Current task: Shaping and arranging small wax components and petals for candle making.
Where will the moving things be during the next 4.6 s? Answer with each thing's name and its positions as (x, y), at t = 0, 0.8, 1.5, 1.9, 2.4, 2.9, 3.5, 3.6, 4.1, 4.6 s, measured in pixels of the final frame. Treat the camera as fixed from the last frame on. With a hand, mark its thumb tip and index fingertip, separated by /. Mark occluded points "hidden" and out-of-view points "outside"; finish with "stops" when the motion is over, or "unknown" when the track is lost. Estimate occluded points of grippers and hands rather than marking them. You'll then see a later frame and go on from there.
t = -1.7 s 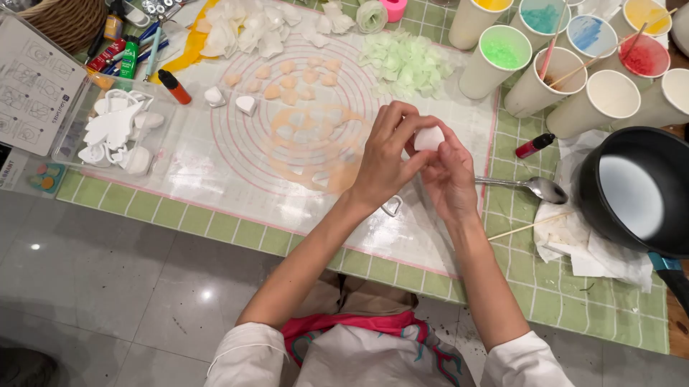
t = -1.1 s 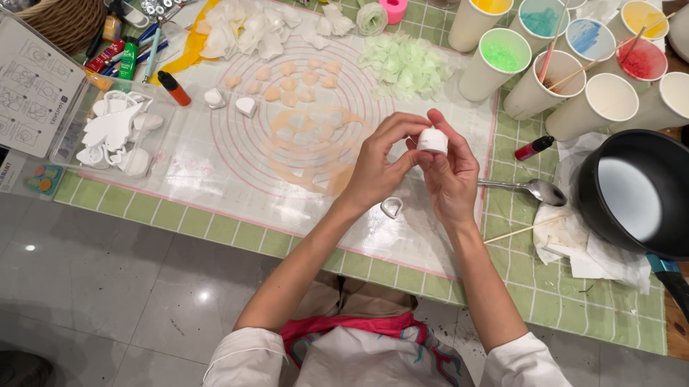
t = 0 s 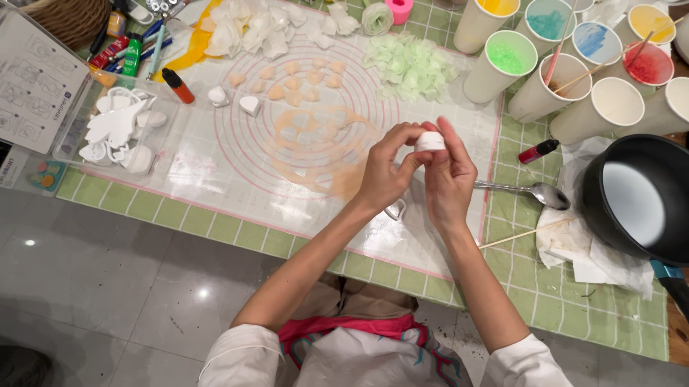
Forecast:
white petal mold, top half: (431, 139) (427, 149) (418, 135) (415, 135) (409, 166) stops
white petal mold, bottom half: (431, 147) (426, 145) (422, 144) (426, 148) (450, 136) (440, 137) (441, 169) stops
peach wax petal: hidden hidden hidden (423, 147) (450, 138) (424, 130) (417, 132) stops
left hand: (423, 154)/(426, 136) (430, 154)/(436, 140) (413, 120)/(418, 117) (410, 120)/(411, 126) (417, 141)/(422, 139) (416, 127)/(413, 127) (411, 131)/(404, 137) (408, 131)/(403, 136) (413, 135)/(411, 136) (412, 134)/(413, 134)
right hand: (443, 151)/(442, 120) (437, 158)/(432, 150) (431, 144)/(421, 129) (437, 148)/(426, 126) (472, 137)/(451, 126) (458, 134)/(445, 122) (418, 148)/(422, 140) stops

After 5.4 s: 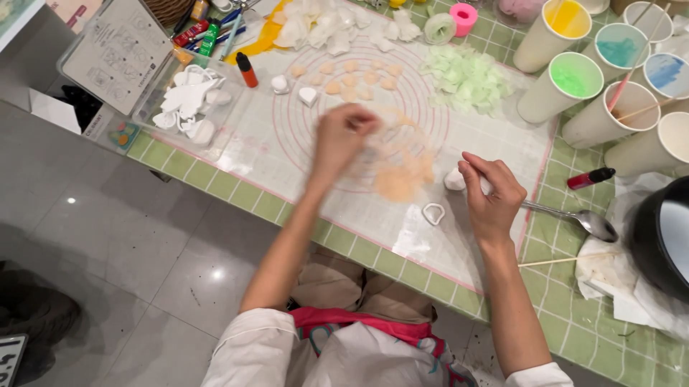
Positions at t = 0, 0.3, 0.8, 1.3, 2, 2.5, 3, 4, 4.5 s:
white petal mold, bottom half: (484, 186) (480, 185) (481, 186) (486, 183) (485, 182) (485, 183) (484, 180) (482, 182) (458, 180)
white petal outline cutter: (433, 214) (433, 214) (433, 214) (433, 214) (433, 214) (433, 214) (433, 214) (399, 173) (391, 176)
white teardrop mold piece: (308, 96) (308, 96) (288, 82) (245, 116) (245, 116) (245, 116) (243, 114) hidden hidden
small white rounded mold piece: (280, 84) (280, 84) (280, 84) (280, 84) (285, 83) (211, 58) hidden hidden hidden
peach wax petal: (366, 125) (307, 111) (313, 103) stops
left hand: (373, 124)/(373, 120) (305, 109)/(298, 107) (297, 90)/(287, 75) (302, 117)/(305, 102) (282, 90)/(287, 74) (222, 66)/(214, 47) (249, 117)/(249, 103) (396, 169)/(397, 164) (390, 171)/(388, 166)
right hand: (463, 165)/(468, 154) (458, 165)/(460, 156) (460, 166)/(462, 157) (465, 162)/(466, 154) (463, 161)/(464, 153) (466, 161)/(467, 153) (462, 160)/(462, 152) (461, 162)/(458, 156) (400, 191)/(404, 171)

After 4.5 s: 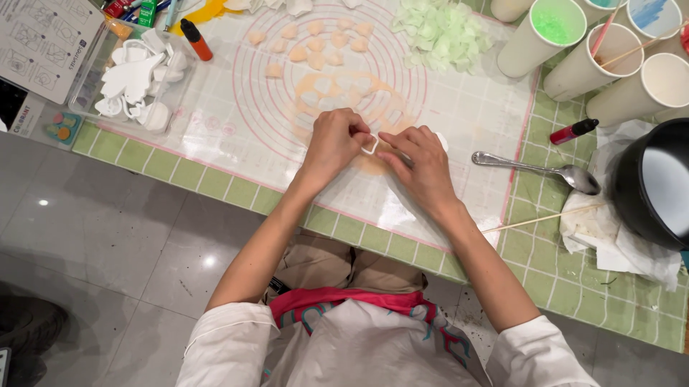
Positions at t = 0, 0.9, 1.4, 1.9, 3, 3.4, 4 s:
white petal outline cutter: (368, 143) (370, 142) (372, 140) (369, 140) (372, 143) (370, 143) (360, 124)
left hand: (367, 137)/(365, 132) (369, 150)/(371, 136) (366, 147)/(370, 139) (371, 152)/(369, 138) (365, 151)/(368, 143) (362, 150)/(366, 145) (360, 135)/(365, 128)
right hand: (379, 158)/(382, 137) (373, 157)/(382, 153) (374, 156)/(385, 151) (371, 165)/(384, 131) stops

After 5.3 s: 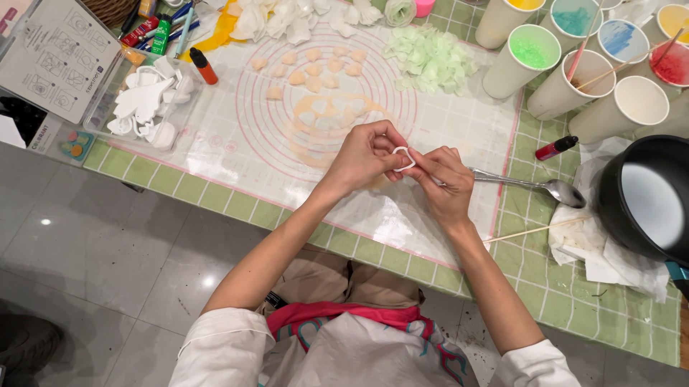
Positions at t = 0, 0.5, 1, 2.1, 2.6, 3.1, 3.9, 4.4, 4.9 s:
white petal mold, top half: hidden hidden (422, 167) hidden hidden hidden (436, 144) (442, 147) (437, 151)
white petal mold, bottom half: (437, 180) (440, 176) (456, 172) (428, 159) (432, 157) (429, 155) (473, 141) (445, 156) (441, 159)
white petal outline cutter: (403, 159) (401, 160) (395, 159) (411, 215) stops
peach wax petal: (404, 160) (408, 160) (424, 152) (425, 162) (430, 160) (429, 159) (473, 141) hidden hidden
left hand: (407, 156)/(403, 150) (403, 158)/(403, 151) (393, 156)/(398, 152) (425, 160)/(417, 155) (423, 157)/(418, 153) (431, 150)/(421, 141) (435, 161)/(448, 136) (431, 147)/(447, 129) (426, 147)/(436, 139)
right hand: (406, 169)/(411, 151) (411, 171)/(411, 159) (433, 156)/(425, 158) (446, 150)/(416, 149) (447, 149)/(421, 146) (446, 149)/(422, 149) (496, 138)/(473, 130) (459, 144)/(437, 144) (456, 145)/(432, 142)

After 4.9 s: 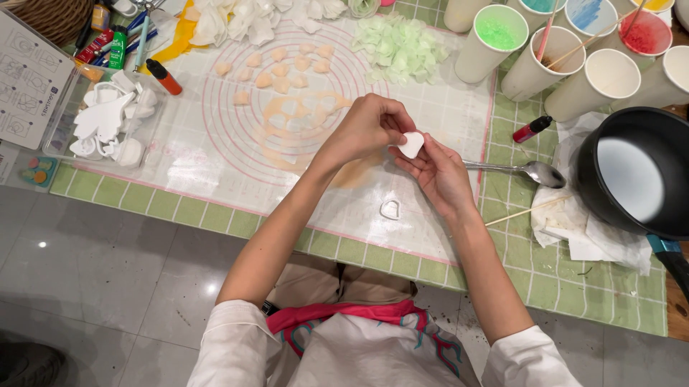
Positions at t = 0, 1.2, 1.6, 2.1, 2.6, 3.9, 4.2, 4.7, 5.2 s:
white petal mold, top half: (411, 143) (430, 145) (431, 147) (430, 141) (425, 139) (413, 139) (413, 148) (411, 149) (395, 137)
white petal mold, bottom half: (416, 151) (435, 152) (434, 152) (432, 152) (430, 149) (431, 142) (428, 142) (423, 142) (418, 143)
left hand: (400, 140)/(409, 131) (443, 148)/(432, 140) (446, 152)/(436, 139) (437, 160)/(431, 125) (437, 159)/(430, 138) (417, 147)/(429, 131) (417, 153)/(427, 134) (420, 154)/(427, 136) (414, 135)/(420, 127)
right hand: (430, 135)/(406, 134) (443, 147)/(428, 140) (453, 147)/(431, 141) (439, 159)/(441, 126) (440, 155)/(438, 117) (443, 142)/(426, 115) (451, 141)/(426, 123) (448, 139)/(427, 128) (416, 149)/(419, 111)

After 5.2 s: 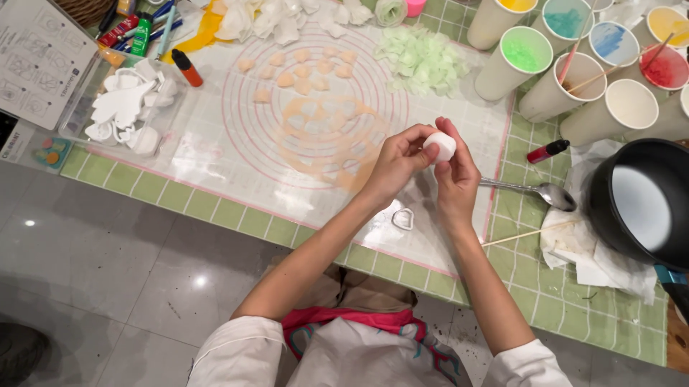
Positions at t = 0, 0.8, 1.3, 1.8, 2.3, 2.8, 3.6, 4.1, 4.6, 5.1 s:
white petal mold, top half: (439, 145) (444, 137) (414, 138) stops
white petal mold, bottom half: (442, 154) (459, 146) (451, 149) (447, 176) (449, 180) (453, 176) hidden hidden hidden hidden
white petal outline cutter: (403, 219) (403, 219) (403, 219) (403, 219) (403, 219) (403, 219) (403, 219) (403, 219) (403, 219) (383, 162)
peach wax petal: hidden (457, 146) (450, 151) (423, 140) (425, 146) (430, 143) (254, 76) stops
left hand: (438, 146)/(445, 139) (437, 136)/(435, 127) (447, 150)/(441, 142) (417, 136)/(408, 140) (421, 143)/(409, 146) (427, 139)/(412, 143) (249, 68)/(238, 74) (354, 148)/(358, 122) (419, 198)/(414, 178) (383, 175)/(385, 136)
right hand: (442, 160)/(446, 123) (476, 151)/(457, 129) (469, 151)/(446, 138) (423, 162)/(434, 146) (426, 160)/(429, 156) (429, 156)/(434, 149) (418, 162)/(419, 154) (458, 146)/(458, 131) (478, 146)/(479, 135) (425, 161)/(423, 158)

